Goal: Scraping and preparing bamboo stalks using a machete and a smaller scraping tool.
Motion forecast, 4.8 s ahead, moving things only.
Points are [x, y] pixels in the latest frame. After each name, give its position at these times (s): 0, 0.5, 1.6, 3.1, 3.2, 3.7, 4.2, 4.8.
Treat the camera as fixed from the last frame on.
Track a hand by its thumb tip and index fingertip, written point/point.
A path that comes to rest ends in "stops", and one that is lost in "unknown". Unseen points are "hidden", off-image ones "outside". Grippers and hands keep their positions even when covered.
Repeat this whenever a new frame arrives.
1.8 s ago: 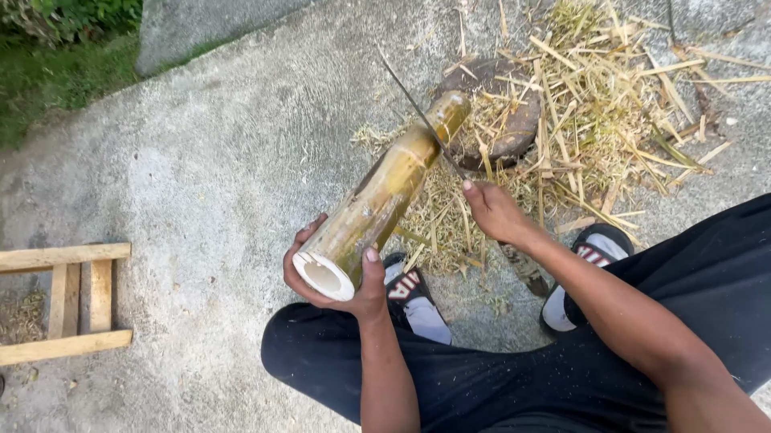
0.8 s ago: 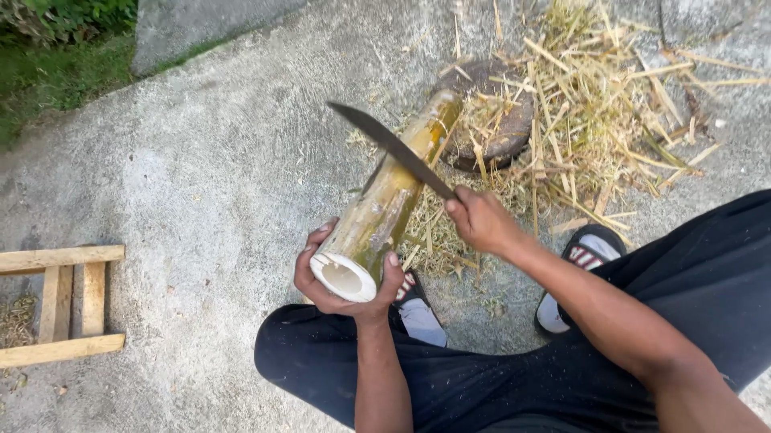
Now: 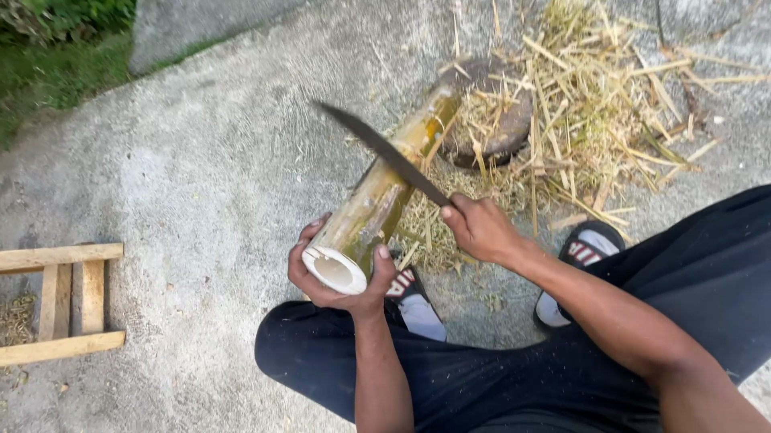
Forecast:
machete: [419, 183] [409, 199] [409, 197] [435, 177] [417, 187] [399, 208] [432, 180] [438, 181]
left hand: [377, 246]/[304, 241] [372, 250]/[299, 244] [368, 246]/[297, 247] [366, 242]/[295, 244] [362, 240]/[290, 242] [364, 246]/[293, 242] [366, 248]/[295, 243] [369, 251]/[295, 246]
right hand: [446, 210]/[456, 226] [442, 215]/[452, 225] [438, 218]/[446, 230] [453, 192]/[462, 213] [440, 212]/[452, 227] [435, 218]/[447, 228] [447, 198]/[455, 218] [450, 198]/[456, 220]

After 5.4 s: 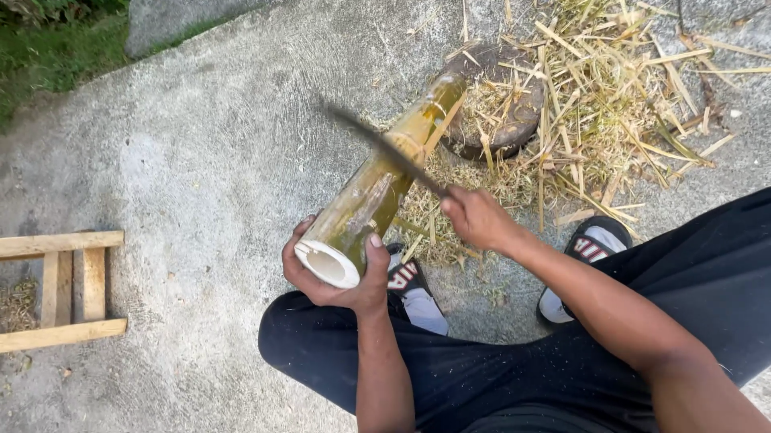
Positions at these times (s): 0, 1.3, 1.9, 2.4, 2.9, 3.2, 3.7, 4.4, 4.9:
bamboo stalk with dark streak: [383, 180] [383, 183] [377, 180] [376, 183] [380, 185] [379, 190] [367, 180] [384, 181] [383, 181]
machete: [422, 177] [402, 196] [412, 186] [406, 189] [404, 199] [412, 193] [528, 165] [523, 180] [609, 138]
left hand: [369, 237]/[298, 235] [358, 235]/[290, 238] [359, 228]/[289, 235] [354, 228]/[285, 238] [361, 232]/[289, 241] [358, 240]/[282, 246] [330, 236]/[276, 217] [353, 237]/[281, 205] [348, 239]/[289, 206]
right hand: [441, 201]/[450, 212] [435, 210]/[445, 223] [438, 211]/[446, 222] [431, 215]/[442, 224] [439, 212]/[442, 222] [445, 204]/[450, 215] [525, 164]/[516, 193] [508, 195]/[528, 188] [592, 150]/[602, 145]

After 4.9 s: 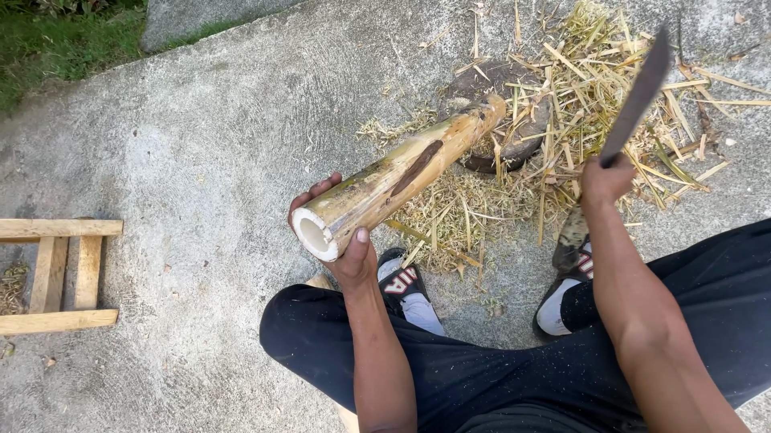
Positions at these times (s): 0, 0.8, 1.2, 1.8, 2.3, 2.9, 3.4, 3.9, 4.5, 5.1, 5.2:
bamboo stalk with dark streak: [399, 174] [403, 181] [421, 196] [482, 183] [497, 204] [488, 203] [386, 207] [422, 187] [491, 199] stops
machete: [612, 150] [635, 188] [641, 191] stops
left hand: [362, 230]/[304, 195] [382, 237]/[325, 200] [413, 269]/[359, 217] [234, 285]/[202, 283] [420, 232]/[399, 211] [511, 243]/[477, 211] [412, 208]/[381, 210] [456, 213]/[411, 198] [512, 213]/[474, 178] [384, 338]/[353, 329] [415, 351]/[377, 332]
right hand: [593, 161]/[603, 157] [589, 166]/[615, 150] [449, 192]/[459, 141] [463, 202]/[496, 176] [496, 200]/[513, 200] [559, 179]/[555, 181] [556, 191]/[587, 160] [508, 208]/[523, 184] [477, 196]/[514, 162] stops

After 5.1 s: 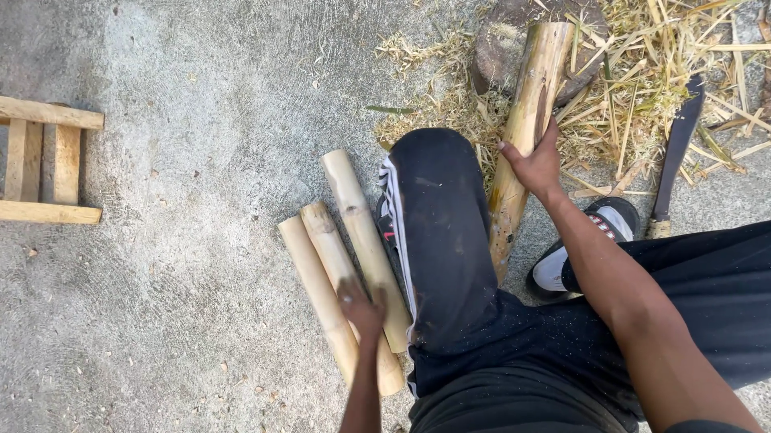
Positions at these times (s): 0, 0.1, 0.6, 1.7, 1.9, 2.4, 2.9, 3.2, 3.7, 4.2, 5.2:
bamboo stalk with dark streak: [520, 150] [518, 151] [524, 150] [536, 149] [536, 149] [536, 149] [536, 149] [526, 154] [524, 157] [522, 147] [520, 143]
small scraping knife: hidden hidden hidden hidden hidden [714, 326] hidden hidden hidden hidden [553, 96]
left hand: [380, 286]/[349, 275] [409, 300]/[373, 279] [392, 285]/[355, 278] [482, 143]/[481, 106] [489, 172]/[476, 124] [479, 172]/[477, 142] [509, 132]/[477, 111] [544, 175]/[510, 139] [544, 177]/[502, 141] [541, 169]/[494, 147] [537, 175]/[494, 150]

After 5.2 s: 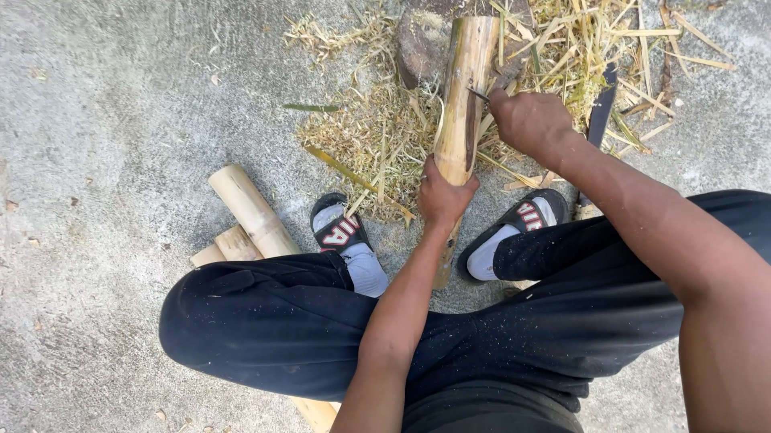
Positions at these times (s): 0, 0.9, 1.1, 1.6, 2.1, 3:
small scraping knife: [484, 97] [489, 101] [484, 123] [492, 86] [493, 93] [490, 92]
right hand: [503, 111]/[508, 107] [511, 115]/[509, 109] [512, 133]/[508, 125] [519, 103]/[515, 99] stops

